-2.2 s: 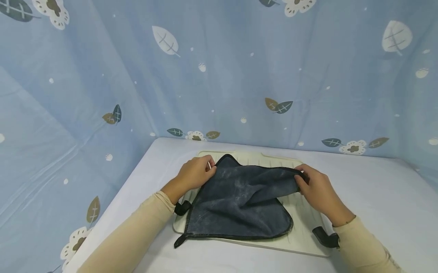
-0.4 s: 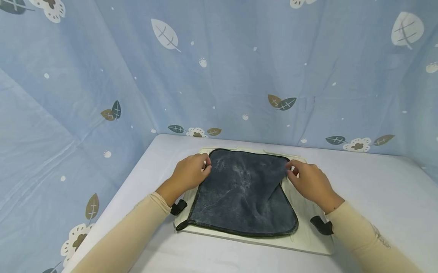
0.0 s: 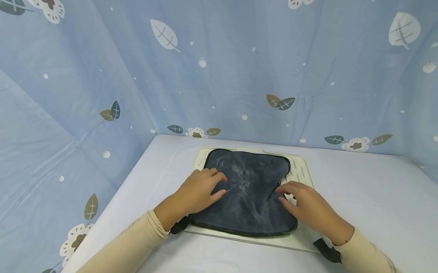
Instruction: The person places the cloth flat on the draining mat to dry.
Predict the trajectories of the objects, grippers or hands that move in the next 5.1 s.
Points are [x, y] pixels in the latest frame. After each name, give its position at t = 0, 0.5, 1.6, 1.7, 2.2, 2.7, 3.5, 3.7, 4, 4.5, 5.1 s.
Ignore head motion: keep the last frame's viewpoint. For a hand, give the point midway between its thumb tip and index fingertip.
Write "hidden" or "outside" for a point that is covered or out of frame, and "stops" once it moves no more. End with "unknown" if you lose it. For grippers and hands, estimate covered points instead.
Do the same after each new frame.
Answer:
left hand: [224, 190] [232, 227] [225, 229] [224, 227] [223, 219] [223, 217] [222, 219] [222, 220] [221, 221] [220, 225] [222, 226]
right hand: [277, 198] [273, 230] [279, 232] [278, 234] [274, 235] [279, 227] [283, 227] [284, 228] [291, 228] [291, 230] [296, 212]

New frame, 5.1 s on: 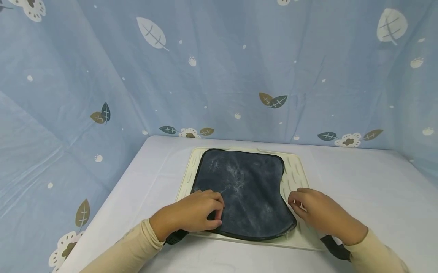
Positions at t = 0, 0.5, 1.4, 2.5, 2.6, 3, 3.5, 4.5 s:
left hand: [217, 227] [219, 226] [219, 223] [198, 193] stops
right hand: [291, 210] [288, 219] [295, 221] [274, 247] [275, 246] [277, 246] [284, 206] [283, 173]

